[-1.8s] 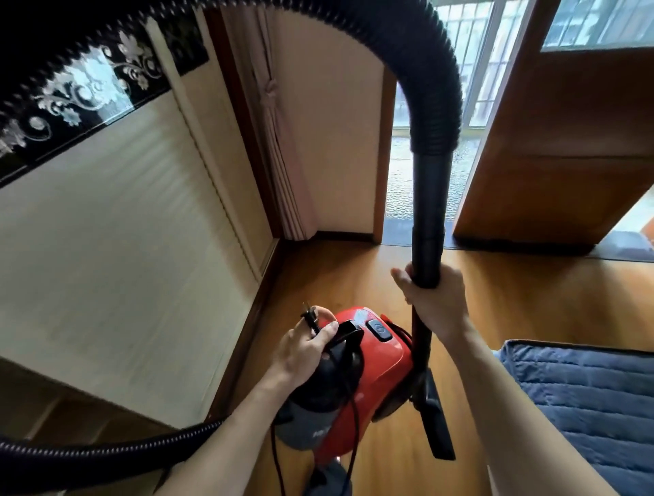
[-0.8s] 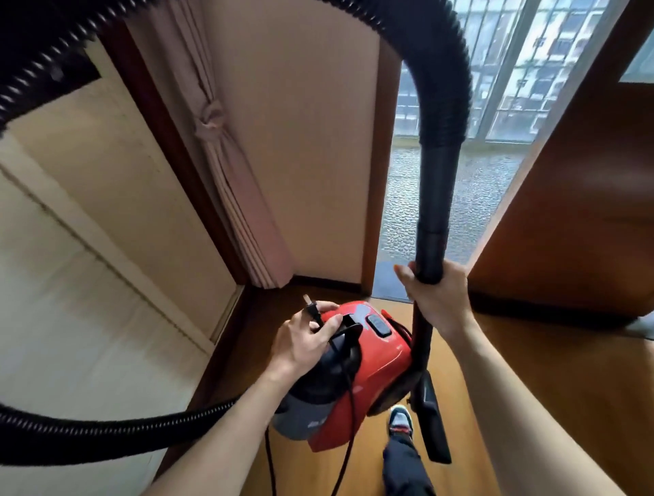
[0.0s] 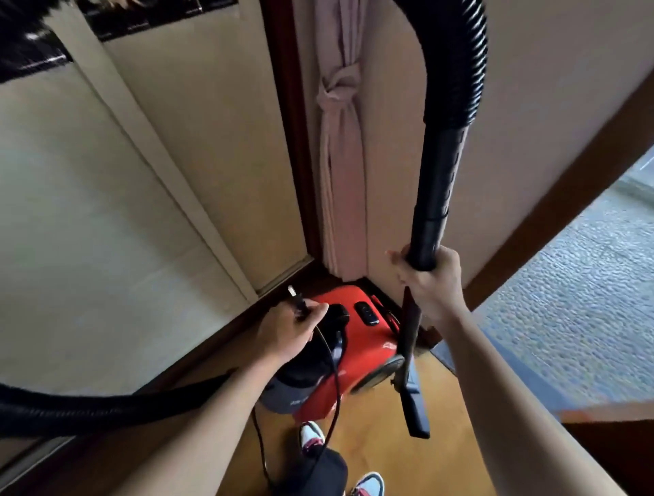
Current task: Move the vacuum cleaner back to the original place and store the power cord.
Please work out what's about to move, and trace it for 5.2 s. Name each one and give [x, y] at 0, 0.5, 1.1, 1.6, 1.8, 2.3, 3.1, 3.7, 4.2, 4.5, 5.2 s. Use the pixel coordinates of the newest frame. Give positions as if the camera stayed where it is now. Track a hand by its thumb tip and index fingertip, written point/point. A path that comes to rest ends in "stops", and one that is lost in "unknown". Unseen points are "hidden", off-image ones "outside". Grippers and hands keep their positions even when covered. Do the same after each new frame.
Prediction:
red and black canister vacuum cleaner: [331, 350] [296, 293] [307, 285] [315, 302] [323, 317] [342, 335] [339, 343] [338, 343] [339, 344] [335, 343] [311, 341]
black vacuum wand with floor nozzle: [421, 261] [351, 210] [351, 216] [354, 235] [362, 249] [374, 265] [360, 278] [353, 276] [360, 280] [364, 278] [352, 272]
black power cord with plug: [337, 409] [300, 335] [308, 315] [291, 323] [295, 330] [317, 338] [356, 363] [357, 364] [357, 361] [359, 331] [287, 320]
left hand: [323, 303]/[321, 320] [284, 263]/[284, 282] [299, 267]/[288, 287] [317, 284]/[295, 291] [329, 298]/[311, 299] [350, 321]/[337, 316] [348, 328]/[337, 323] [338, 319]/[338, 311] [343, 316]/[342, 307] [344, 318]/[344, 307] [322, 322]/[326, 316]
right hand: [390, 254]/[406, 272] [331, 213]/[343, 223] [336, 219]/[339, 224] [339, 233]/[346, 242] [348, 244]/[355, 253] [361, 260]/[368, 265] [348, 272]/[355, 268] [343, 276]/[343, 271] [350, 276]/[356, 275] [355, 275]/[360, 276] [345, 262]/[348, 266]

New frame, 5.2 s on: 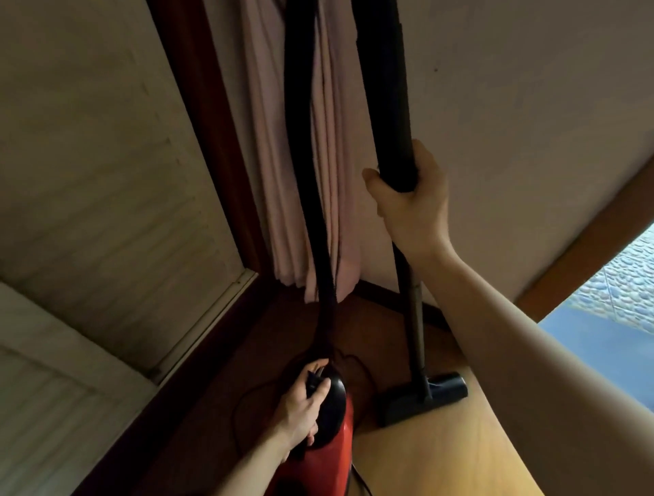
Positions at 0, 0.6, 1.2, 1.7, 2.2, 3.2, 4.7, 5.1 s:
red and black canister vacuum cleaner: [317, 442] [293, 471] [322, 464] [338, 442] [343, 437] [345, 431] [327, 435] [327, 435]
black vacuum wand with floor nozzle: [401, 189] [380, 214] [461, 196] [458, 180] [452, 189] [422, 238] [412, 255] [428, 262]
black power cord with plug: [237, 411] [205, 431] [243, 416] [261, 394] [274, 390] [283, 371] outside outside
left hand: [325, 380]/[329, 363] [312, 406]/[315, 389] [347, 403]/[351, 392] [361, 386]/[363, 375] [361, 368]/[353, 354] [361, 349]/[354, 349] [301, 392]/[303, 403] [311, 398]/[313, 408]
right hand: [370, 173]/[387, 172] [349, 161]/[371, 165] [432, 142]/[463, 149] [436, 146]/[452, 144] [426, 153]/[440, 166] [398, 221]/[406, 242] [390, 238]/[398, 248] [403, 247]/[413, 255]

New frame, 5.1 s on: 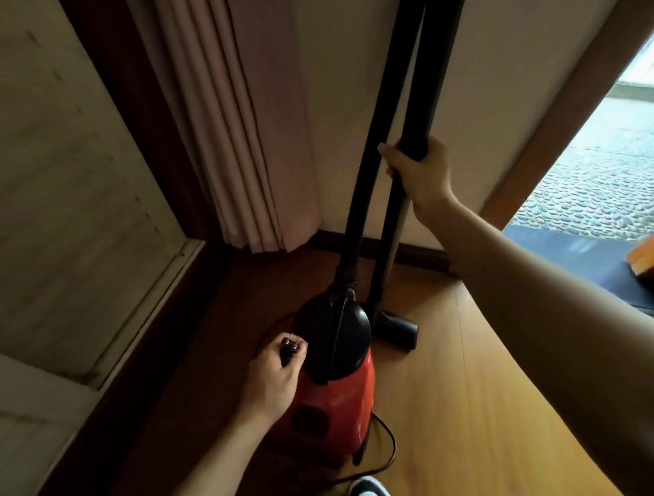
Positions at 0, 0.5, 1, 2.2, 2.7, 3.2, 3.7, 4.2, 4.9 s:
black vacuum wand with floor nozzle: [410, 162] [386, 186] [387, 178] [406, 177] [400, 178] [404, 190] [425, 184] [434, 167] [360, 161]
black power cord with plug: [393, 450] [392, 431] [385, 411] [395, 415] [336, 371] [409, 397] [425, 397] stops
left hand: [302, 345]/[307, 355] [295, 311]/[299, 321] [324, 281]/[330, 276] [326, 276]/[320, 282] [354, 291]/[359, 289] [375, 322]/[385, 320] [363, 328]/[354, 310] [338, 328]/[327, 299] [328, 328]/[312, 297]
right hand: [381, 151]/[393, 157] [364, 177]/[377, 168] [367, 164]/[374, 163] [384, 159]/[395, 158] [377, 164]/[391, 165] [380, 176]/[394, 177] [401, 171]/[414, 164] [407, 159]/[424, 153] [342, 164]/[346, 143]

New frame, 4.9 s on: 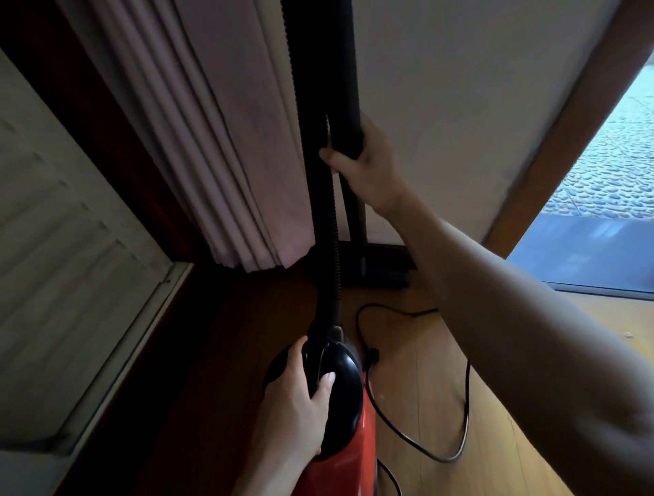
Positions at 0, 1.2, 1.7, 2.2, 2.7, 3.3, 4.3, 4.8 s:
red and black canister vacuum cleaner: [322, 440] [329, 387] [331, 388] [332, 383] [321, 390] stops
black vacuum wand with floor nozzle: [347, 151] [383, 169] [373, 198] [361, 207] stops
black power cord with plug: [455, 455] [455, 455] [455, 455] [455, 455] [482, 438] outside outside outside
left hand: [329, 365]/[307, 326] [344, 311]/[327, 286] [339, 310]/[332, 298] [338, 313]/[318, 298] [337, 307]/[305, 280] [448, 437]/[449, 378] outside [294, 432]/[305, 380]
right hand: [330, 159]/[330, 132] [356, 172]/[365, 157] [353, 204]/[365, 184] [402, 310]/[410, 315] [376, 416]/[389, 424] [513, 460]/[503, 488] outside outside

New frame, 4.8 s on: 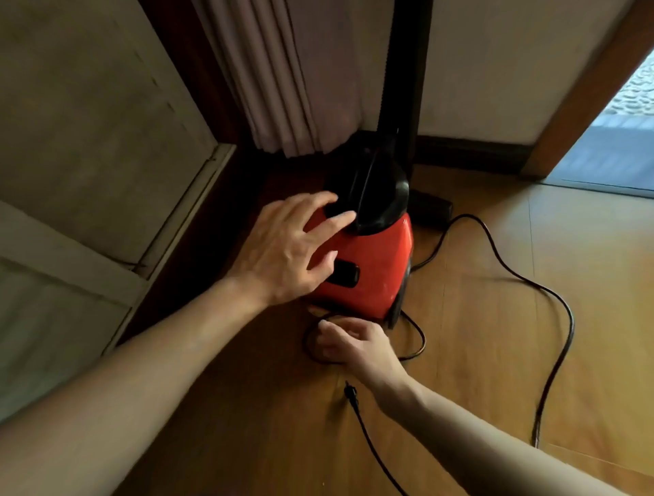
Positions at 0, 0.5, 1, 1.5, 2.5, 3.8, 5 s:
black power cord with plug: [542, 288] [527, 258] [485, 266] [482, 275] [536, 293] [512, 304] [485, 295]
left hand: [334, 253]/[346, 212] [342, 243]/[372, 178] [343, 231]/[369, 181] [346, 230]/[369, 180] [353, 231]/[371, 183] [357, 238]/[378, 190] [357, 238]/[377, 190]
right hand: [322, 325]/[320, 343] [319, 322]/[303, 321] [311, 317]/[293, 322] [264, 306]/[261, 299] [371, 329]/[373, 342] [276, 336]/[278, 356] [301, 297]/[278, 298]

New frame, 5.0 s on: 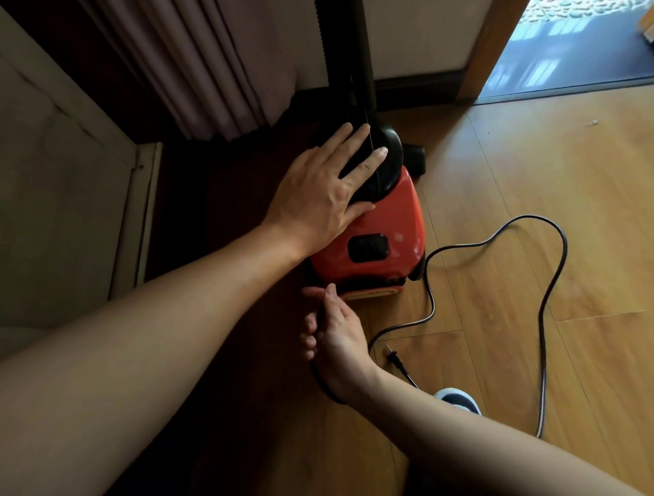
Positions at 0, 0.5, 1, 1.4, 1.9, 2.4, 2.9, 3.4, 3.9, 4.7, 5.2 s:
black power cord with plug: [526, 217] [548, 221] [629, 254] outside outside [559, 266] [538, 264] [625, 297] [599, 306] [500, 303] [531, 304]
right hand: [326, 285]/[300, 295] [353, 304]/[356, 322] [410, 294]/[446, 313] [427, 287]/[411, 304] [437, 264]/[410, 280] [328, 300]/[328, 322] [324, 298]/[321, 327] [402, 290]/[409, 312] [434, 274]/[426, 292] [320, 291]/[307, 316] [342, 307]/[350, 330]

